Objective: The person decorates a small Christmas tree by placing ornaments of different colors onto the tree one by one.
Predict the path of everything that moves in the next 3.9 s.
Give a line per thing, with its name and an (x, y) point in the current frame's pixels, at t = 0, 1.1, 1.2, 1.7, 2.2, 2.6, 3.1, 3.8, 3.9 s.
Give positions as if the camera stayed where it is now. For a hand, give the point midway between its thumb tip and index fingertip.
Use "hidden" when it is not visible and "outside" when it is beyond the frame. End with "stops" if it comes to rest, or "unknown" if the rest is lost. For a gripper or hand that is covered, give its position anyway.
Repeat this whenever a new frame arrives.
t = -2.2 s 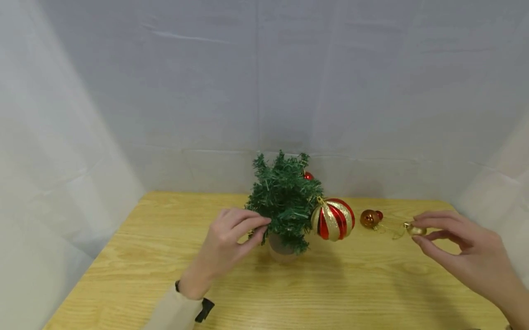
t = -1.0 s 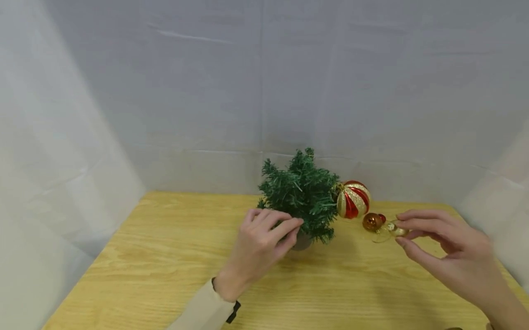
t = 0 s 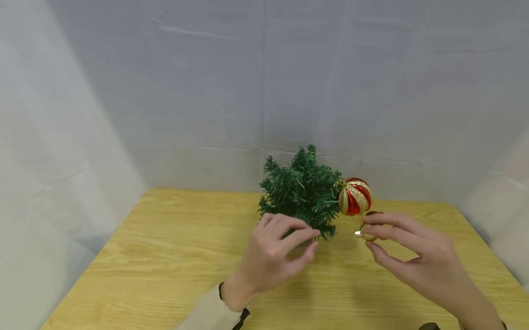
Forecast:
small gold ball ornament: (368, 233) (358, 246) (361, 246) (373, 247) (365, 254) (362, 256) (335, 251) (314, 226) (308, 221)
left hand: (310, 236) (328, 253) (324, 250) (319, 248) (313, 246) (313, 247) (305, 240) (295, 211) (295, 207)
right hand: (356, 240) (348, 254) (349, 254) (347, 245) (329, 248) (329, 249) (331, 242) (323, 215) (323, 211)

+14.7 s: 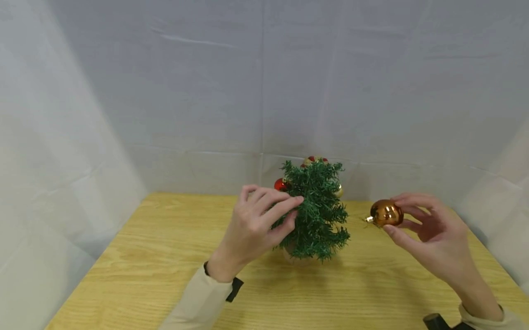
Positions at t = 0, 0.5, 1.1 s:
shiny copper ball ornament: (386, 214) (378, 215) (364, 215)
right hand: (382, 217) (375, 219) (360, 220)

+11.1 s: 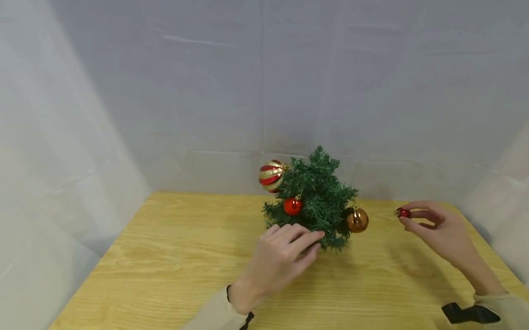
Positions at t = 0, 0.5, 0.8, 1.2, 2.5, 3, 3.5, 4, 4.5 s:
small dark red ball ornament: (404, 214) (407, 224) (402, 224) (389, 229) (339, 244) (350, 257) (318, 279) (327, 270) (310, 266)
left hand: (313, 238) (312, 237) (311, 238) (307, 242) (315, 260) (301, 247) (299, 243) (300, 247) (292, 243)
right hand: (390, 214) (394, 223) (392, 226) (381, 234) (332, 252) (331, 256) (314, 255) (301, 257) (302, 250)

